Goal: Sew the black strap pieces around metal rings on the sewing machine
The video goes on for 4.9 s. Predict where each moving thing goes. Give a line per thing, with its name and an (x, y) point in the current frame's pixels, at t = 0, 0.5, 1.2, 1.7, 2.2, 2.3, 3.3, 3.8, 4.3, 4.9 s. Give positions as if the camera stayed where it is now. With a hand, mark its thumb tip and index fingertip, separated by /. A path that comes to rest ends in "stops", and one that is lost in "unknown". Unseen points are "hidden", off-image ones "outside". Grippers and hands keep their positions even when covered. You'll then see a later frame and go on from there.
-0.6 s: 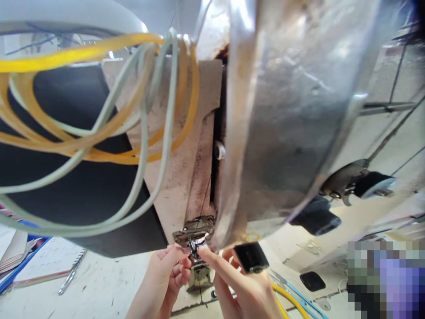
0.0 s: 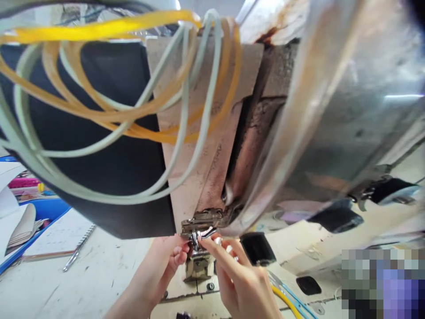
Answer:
black strap piece with metal ring: hidden outside outside outside outside outside (194, 248) (195, 245) (195, 243) hidden
left hand: (194, 235)/(186, 238) (192, 234)/(188, 237) outside outside outside outside (194, 241)/(187, 247) (187, 236)/(184, 241) (196, 234)/(190, 244) outside
right hand: (223, 260)/(199, 241) (226, 268)/(203, 247) outside outside outside outside (214, 260)/(200, 255) (219, 261)/(195, 252) (224, 262)/(200, 248) outside

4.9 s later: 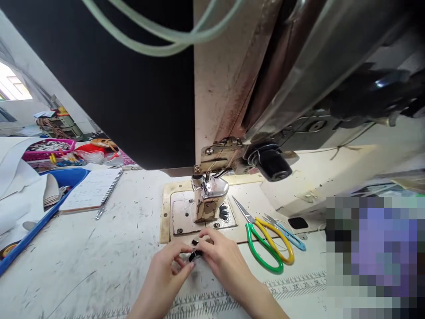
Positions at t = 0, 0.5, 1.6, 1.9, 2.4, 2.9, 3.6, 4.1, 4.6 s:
black strap piece with metal ring: (194, 255) (193, 259) (209, 255) (208, 254) (211, 254) (212, 260) (210, 213) (207, 191) (207, 190)
left hand: (194, 261)/(196, 255) (197, 252)/(200, 253) (215, 261)/(208, 248) (213, 257)/(209, 256) (213, 256)/(214, 254) (212, 258)/(213, 258) (217, 208)/(207, 217) (204, 187)/(197, 187) (205, 187)/(200, 187)
right hand: (209, 249)/(194, 252) (213, 251)/(206, 254) (211, 252)/(209, 256) (212, 257)/(210, 246) (213, 253)/(208, 256) (215, 258)/(215, 263) (211, 206)/(212, 219) (226, 200)/(209, 194) (229, 201)/(208, 188)

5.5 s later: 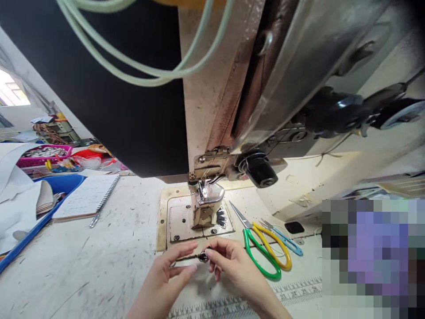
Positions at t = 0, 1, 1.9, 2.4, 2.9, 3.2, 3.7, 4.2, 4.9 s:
black strap piece with metal ring: (203, 257) (214, 262) (217, 253) (214, 259) (208, 217) (204, 192) (203, 193) (201, 193) (194, 189)
left hand: (196, 262)/(199, 246) (199, 248)/(206, 249) (213, 251)/(212, 253) (211, 253)/(213, 257) (212, 219)/(202, 225) (199, 190)/(195, 195) (197, 193)/(194, 193) (199, 191)/(194, 192) (195, 194)/(189, 193)
right hand: (203, 249)/(201, 257) (216, 254)/(214, 262) (212, 256)/(208, 255) (216, 254)/(214, 261) (207, 217)/(209, 224) (221, 203)/(206, 197) (227, 204)/(209, 199) (245, 205)/(232, 198) (269, 237)/(252, 222)

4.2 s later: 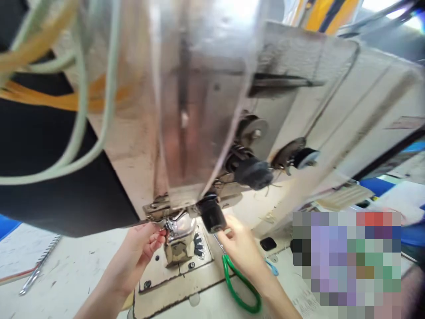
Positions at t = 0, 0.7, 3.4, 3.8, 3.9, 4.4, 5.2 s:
black strap piece with metal ring: (166, 230) (159, 221) hidden hidden hidden hidden hidden
chain of sewn black straps and rings: hidden hidden (99, 261) outside outside stops
blue thread snips: (271, 267) (271, 267) hidden outside outside outside outside
left hand: (168, 224)/(163, 226) (166, 227)/(158, 226) (74, 299)/(83, 290) outside outside outside outside
right hand: (218, 231)/(207, 224) (245, 262)/(228, 247) unknown

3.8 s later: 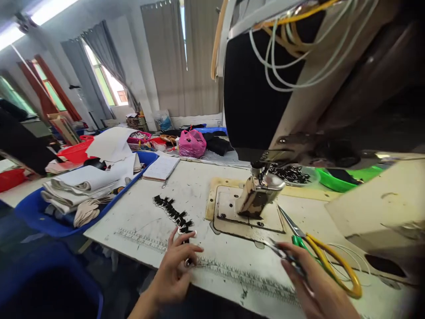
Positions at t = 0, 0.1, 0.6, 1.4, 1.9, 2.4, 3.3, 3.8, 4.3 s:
blue thread snips: (290, 258) (250, 264) (203, 248) (194, 246) (203, 250) (204, 254) (207, 247) hidden hidden
left hand: (183, 271)/(195, 267) (179, 266)/(188, 264) (184, 259)/(190, 252) (179, 259)/(187, 256) (180, 258)/(187, 256) (180, 259)/(188, 257) (183, 259)/(190, 257) (176, 262)/(187, 263) (179, 263)/(184, 256)
right hand: (272, 267)/(265, 250) (250, 266)/(243, 254) (207, 250)/(200, 242) (199, 244)/(195, 245) (199, 255)/(194, 255) (201, 262)/(193, 258) (202, 253)/(197, 251) unknown

